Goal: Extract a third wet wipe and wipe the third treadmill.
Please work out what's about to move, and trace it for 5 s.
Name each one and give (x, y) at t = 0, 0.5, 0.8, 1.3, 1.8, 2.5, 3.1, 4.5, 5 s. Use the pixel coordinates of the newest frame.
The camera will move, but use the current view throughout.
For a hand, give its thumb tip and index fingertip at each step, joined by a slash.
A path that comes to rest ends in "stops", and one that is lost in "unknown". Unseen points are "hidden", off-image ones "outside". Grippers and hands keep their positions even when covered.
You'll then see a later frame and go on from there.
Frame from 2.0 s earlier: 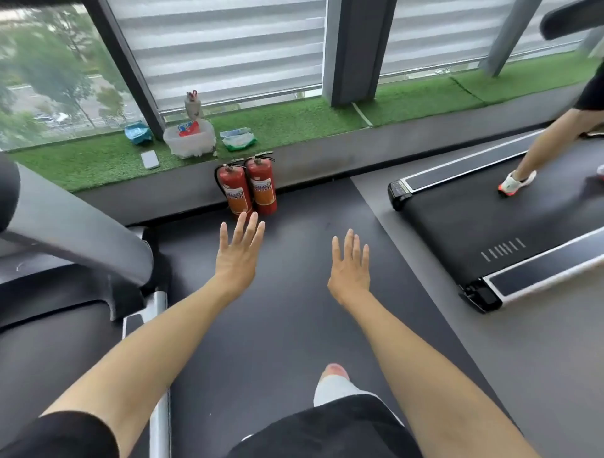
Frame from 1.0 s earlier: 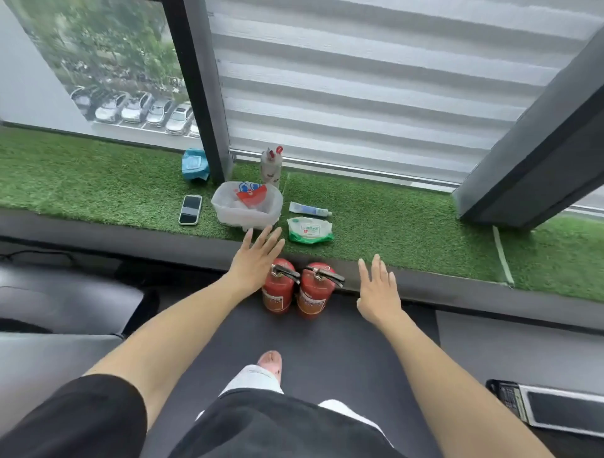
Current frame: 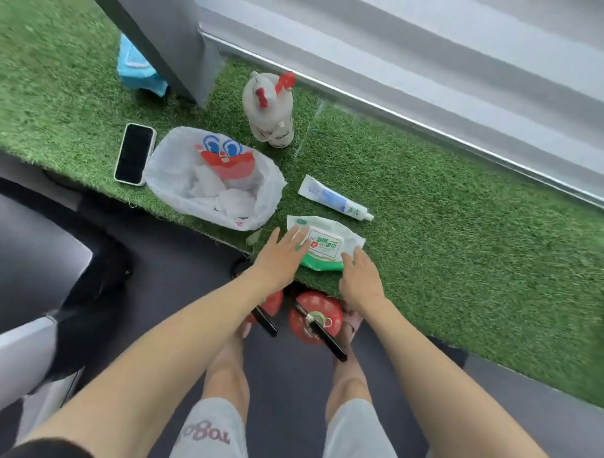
white wet wipe: hidden hidden hidden hidden hidden hidden (319, 247) (350, 261) (358, 276)
left hand: (287, 263)/(308, 234) (275, 260)/(295, 234) (277, 261)/(296, 235) (287, 262)/(296, 241) (319, 245)/(322, 246) (327, 238)/(330, 232) (322, 240)/(326, 237) (305, 251)/(317, 246) (318, 268)/(324, 253)
right hand: (345, 274)/(346, 247) (328, 263)/(321, 227) (324, 249)/(321, 228) (343, 225)/(345, 239) (343, 255)/(343, 234) (334, 258)/(342, 238) (328, 255)/(337, 239) (357, 281)/(355, 276) (365, 267)/(358, 270)

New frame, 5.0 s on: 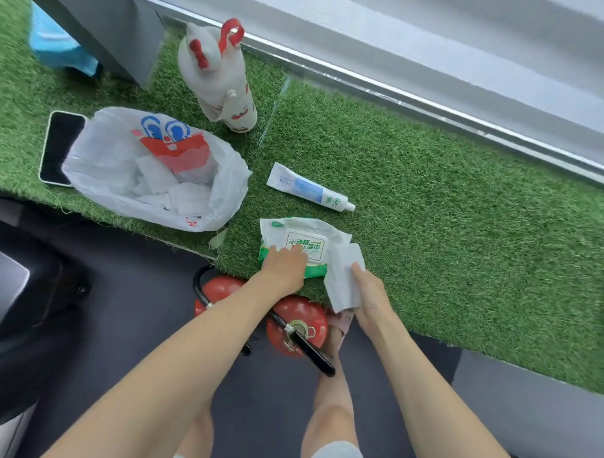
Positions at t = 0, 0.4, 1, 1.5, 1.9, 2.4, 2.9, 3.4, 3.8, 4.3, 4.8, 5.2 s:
green and white wet wipe pack with flip lid: (305, 246) (288, 252) (288, 252) (288, 252) hidden hidden hidden hidden hidden hidden hidden hidden
white wet wipe: (343, 276) (347, 271) outside hidden hidden hidden hidden hidden hidden hidden hidden hidden
left hand: (296, 270)/(303, 252) (339, 267)/(335, 257) unknown
right hand: (350, 266)/(342, 269) (347, 260)/(336, 263) outside unknown

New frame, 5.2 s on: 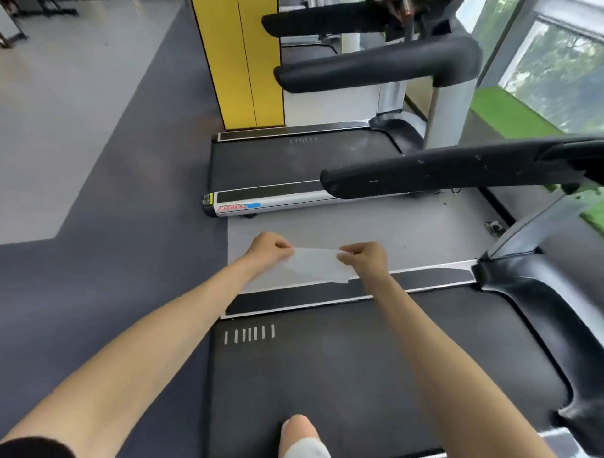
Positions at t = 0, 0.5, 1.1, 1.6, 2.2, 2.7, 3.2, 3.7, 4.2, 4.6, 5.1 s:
white wet wipe: (313, 265) (451, 183) (517, 128) (503, 139) (575, 134) (577, 132) (591, 124) (579, 129) (556, 175) (539, 188) (515, 178)
left hand: (291, 252)/(291, 256) (420, 164)/(419, 171) (516, 99)/(510, 118) (522, 109)/(517, 130) (550, 128)/(572, 123) (564, 120)/(584, 121) outside/(602, 110) (575, 139)/(585, 127) (549, 159)/(550, 171) (521, 177)/(517, 183) (493, 189)/(506, 183)
right hand: (339, 258)/(342, 255) (486, 183)/(486, 196) (584, 101)/(535, 102) (514, 130)/(508, 129) (581, 141)/(578, 127) (581, 130)/(578, 132) (594, 125)/(585, 127) (583, 125)/(573, 124) (553, 183)/(554, 175) (540, 193)/(537, 184) (512, 198)/(513, 177)

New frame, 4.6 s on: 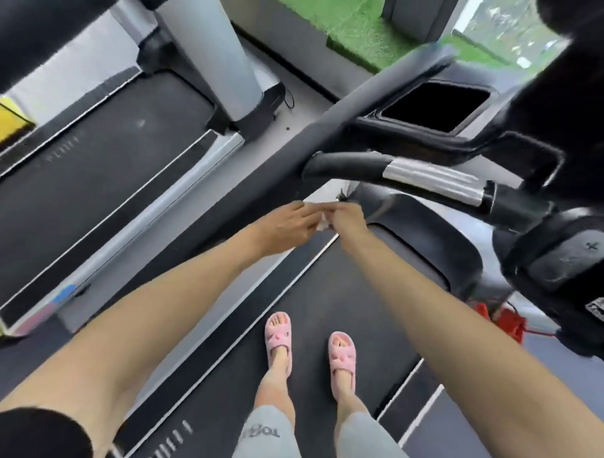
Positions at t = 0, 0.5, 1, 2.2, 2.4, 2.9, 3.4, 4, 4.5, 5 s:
white wet wipe: (325, 221) (294, 205) (332, 167) (320, 175) (337, 164) (321, 172) (352, 152) (308, 192) (289, 207) (303, 193)
left hand: (295, 220)/(297, 225) (277, 238)/(289, 214) (317, 205)/(333, 178) (298, 220)/(309, 192) unknown
right hand: (330, 221)/(318, 220) (305, 235)/(293, 201) (332, 206)/(329, 163) (316, 215)/(325, 169) (320, 199)/(338, 156) (306, 212)/(321, 165) (341, 179)/(349, 143) (299, 227)/(316, 182) (276, 253)/(284, 204) (290, 223)/(313, 181)

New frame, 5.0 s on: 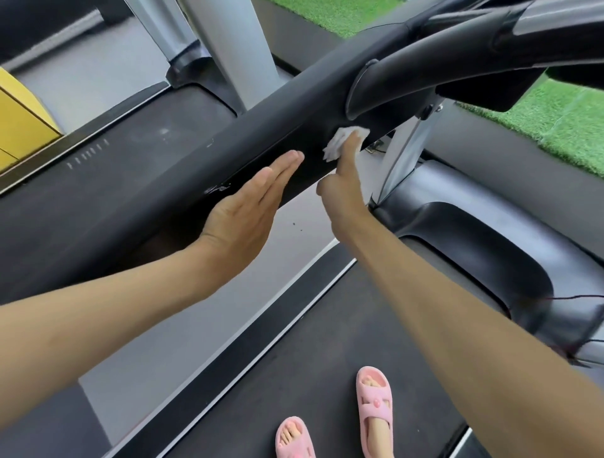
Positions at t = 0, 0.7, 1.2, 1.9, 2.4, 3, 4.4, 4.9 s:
white wet wipe: (344, 142) (287, 184) (327, 144) (299, 150) (304, 148) (262, 196) (238, 188) (224, 195)
right hand: (324, 186)/(358, 125) (273, 242)/(297, 170) (302, 193)/(337, 130) (310, 228)/(308, 143) (296, 227)/(307, 144) (269, 272)/(262, 190) (274, 256)/(243, 184) (255, 272)/(226, 196)

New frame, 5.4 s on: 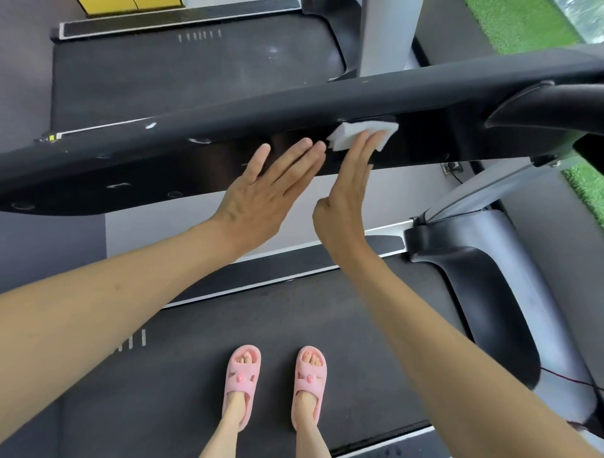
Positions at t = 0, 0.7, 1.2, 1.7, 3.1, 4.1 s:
white wet wipe: (362, 135) hidden hidden hidden hidden (214, 156)
right hand: (333, 207)/(364, 137) (390, 211)/(399, 159) (406, 213)/(425, 150) (447, 188)/(465, 105) (345, 158)/(320, 91) (346, 151)/(318, 84)

